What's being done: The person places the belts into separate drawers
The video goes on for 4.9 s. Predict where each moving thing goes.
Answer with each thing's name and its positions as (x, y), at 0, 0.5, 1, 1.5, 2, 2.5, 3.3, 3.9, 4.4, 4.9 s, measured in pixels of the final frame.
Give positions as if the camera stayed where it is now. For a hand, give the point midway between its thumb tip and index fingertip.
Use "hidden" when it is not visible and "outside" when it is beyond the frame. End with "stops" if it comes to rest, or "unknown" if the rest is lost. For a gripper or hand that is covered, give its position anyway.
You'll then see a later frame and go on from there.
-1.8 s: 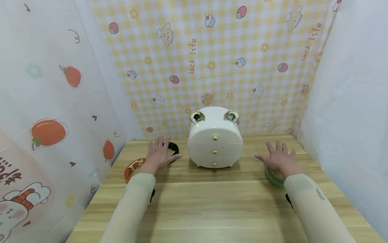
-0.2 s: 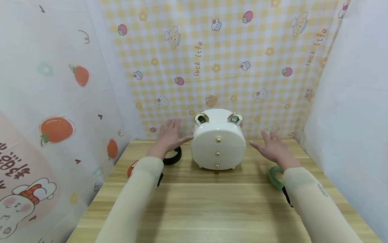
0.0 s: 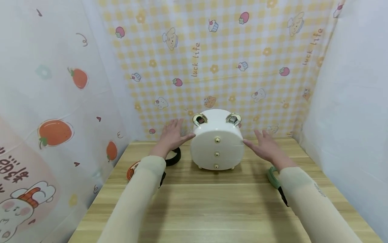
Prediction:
right hand: (249, 134) (242, 130) (239, 126) (230, 130) (223, 140) (220, 142) stops

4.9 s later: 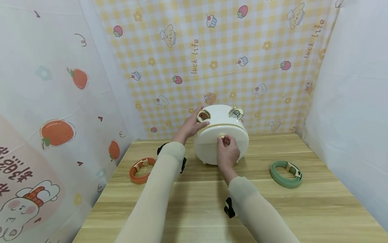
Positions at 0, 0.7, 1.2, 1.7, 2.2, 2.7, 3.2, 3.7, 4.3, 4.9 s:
white top drawer with gold knob: (222, 136) (222, 137) (222, 139) (223, 141) (223, 142) stops
right hand: (219, 137) (219, 140) (220, 144) (220, 147) (221, 151) (221, 153) (221, 154) stops

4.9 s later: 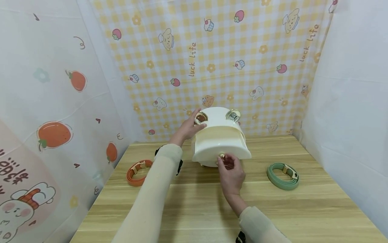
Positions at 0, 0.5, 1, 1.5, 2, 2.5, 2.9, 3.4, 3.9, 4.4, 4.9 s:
right hand: (220, 157) (225, 153) (236, 143) (253, 135) (267, 136) (278, 145) (284, 150) (293, 157) (293, 165) (295, 169) (292, 172)

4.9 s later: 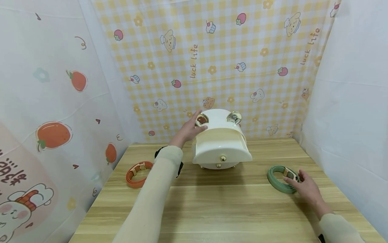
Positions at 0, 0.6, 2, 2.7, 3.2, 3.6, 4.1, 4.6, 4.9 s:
coiled green belt: (283, 179) (283, 179) (283, 178) (281, 174) (276, 168) (276, 158) (274, 148) (271, 138) (265, 135)
right hand: (293, 175) (285, 183) (284, 184) (284, 177) (280, 171) (279, 161) (278, 149) (276, 139) (268, 136)

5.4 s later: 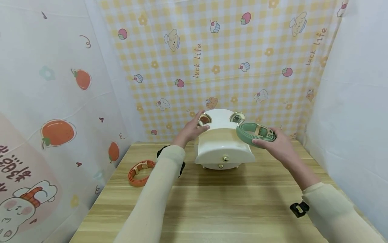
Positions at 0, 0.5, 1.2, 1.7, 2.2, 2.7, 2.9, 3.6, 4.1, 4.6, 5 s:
coiled green belt: (256, 134) (245, 134) (235, 136) (232, 137) (229, 137) (229, 137) (228, 137) (227, 136) (226, 140) stops
right hand: (260, 134) (250, 133) (238, 134) (235, 135) (234, 135) (231, 137) (230, 138) (227, 137) (225, 137) (227, 137) (232, 132)

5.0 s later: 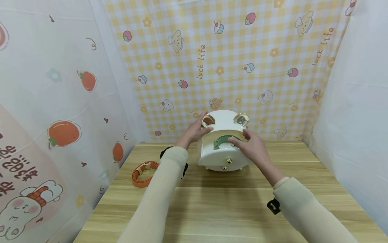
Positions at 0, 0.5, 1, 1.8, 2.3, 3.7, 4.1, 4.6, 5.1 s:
white top drawer with gold knob: (227, 152) (227, 152) (227, 152) (227, 152) (227, 152) (228, 147) (227, 144) (227, 141) (226, 140)
right hand: (236, 134) (240, 131) (242, 136) (234, 154) (228, 162) (225, 153) (225, 149) (224, 145) (224, 142)

